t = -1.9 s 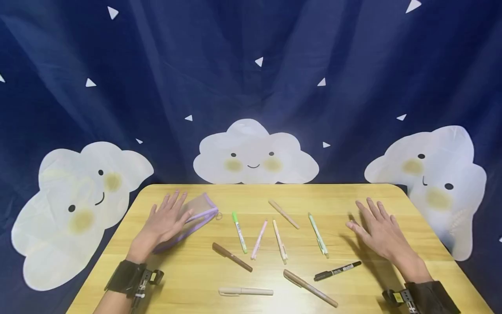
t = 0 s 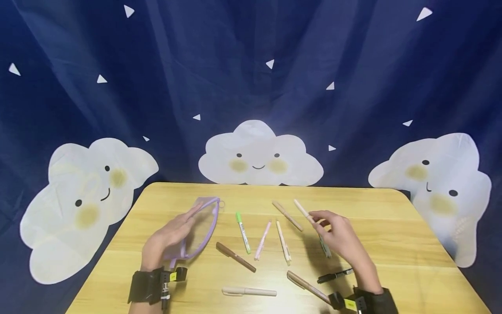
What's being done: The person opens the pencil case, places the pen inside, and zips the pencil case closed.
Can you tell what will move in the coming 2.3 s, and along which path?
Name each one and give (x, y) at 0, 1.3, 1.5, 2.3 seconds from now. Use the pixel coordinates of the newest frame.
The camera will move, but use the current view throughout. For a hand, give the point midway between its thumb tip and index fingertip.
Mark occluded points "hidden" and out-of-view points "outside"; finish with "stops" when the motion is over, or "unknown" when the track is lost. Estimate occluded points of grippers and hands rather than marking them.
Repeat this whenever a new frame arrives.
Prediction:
cream pen: (308, 216) (226, 226) (217, 229) hidden
right hand: (312, 220) (226, 228) (216, 228) (203, 224)

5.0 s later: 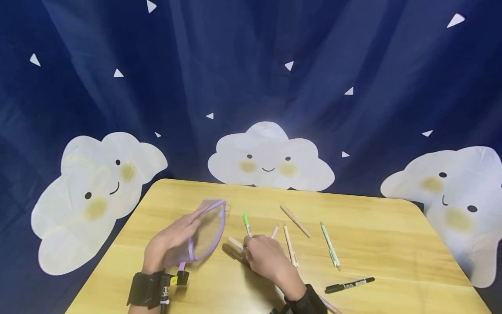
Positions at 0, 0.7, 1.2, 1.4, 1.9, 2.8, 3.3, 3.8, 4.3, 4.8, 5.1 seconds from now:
beige capped pen: (242, 249) (227, 231) (219, 231) (210, 231) hidden hidden hidden hidden hidden hidden hidden
right hand: (246, 253) (226, 231) (218, 225) (212, 224) (219, 228) (305, 248) (339, 279) (353, 281) (349, 283) stops

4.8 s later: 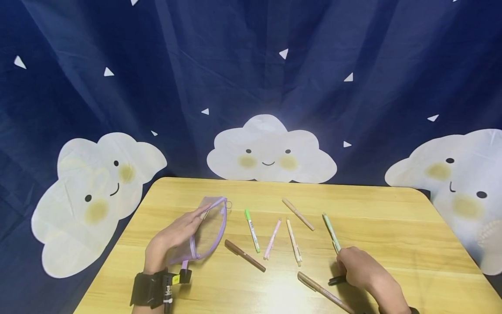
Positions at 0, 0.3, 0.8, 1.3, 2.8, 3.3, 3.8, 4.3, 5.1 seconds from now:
black marker: (344, 279) (344, 277) (342, 264) (319, 240) (228, 227) (215, 228) (207, 228) stops
right hand: (353, 275) (352, 274) (349, 270) (318, 242) (230, 222) (222, 218) (237, 215) (309, 210) (331, 232)

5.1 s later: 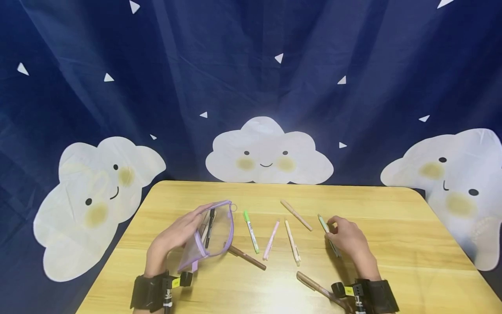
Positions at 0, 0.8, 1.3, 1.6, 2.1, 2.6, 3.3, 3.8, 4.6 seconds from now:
mint green pen: (328, 234) (327, 230) (317, 231) (306, 233) (287, 233) (256, 224) (231, 226) (217, 234) (203, 228)
right hand: (328, 231) (327, 228) (316, 229) (305, 230) (287, 232) (262, 228) (238, 227) (222, 228) (247, 224)

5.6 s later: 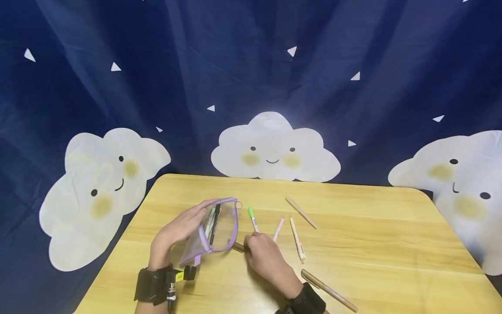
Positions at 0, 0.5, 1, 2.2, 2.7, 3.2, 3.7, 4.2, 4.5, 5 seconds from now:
dark brown pen: (247, 250) (258, 249) (269, 231) (266, 228) (257, 236) (236, 231) (229, 230) (221, 228) stops
right hand: (246, 251) (260, 254) (272, 233) (265, 230) (255, 234) (235, 226) (218, 220) (255, 214) (288, 213) (300, 205)

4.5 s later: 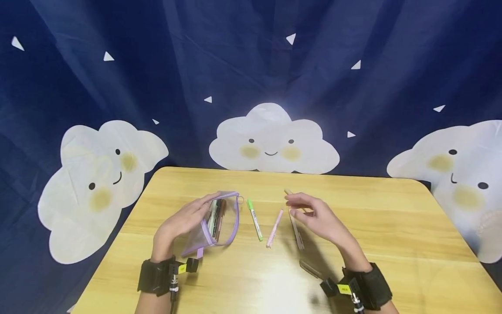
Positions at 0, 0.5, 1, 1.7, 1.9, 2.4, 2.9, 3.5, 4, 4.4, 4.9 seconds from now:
slim peach pen: (289, 194) (289, 194) (300, 204) (314, 207) (319, 204) (317, 201) (291, 210) (271, 212) (258, 214) (248, 215) (241, 217)
right hand: (287, 206) (298, 198) (297, 203) (305, 208) (310, 207) (307, 204) (289, 216) (273, 217) (260, 218) (249, 221) (236, 216)

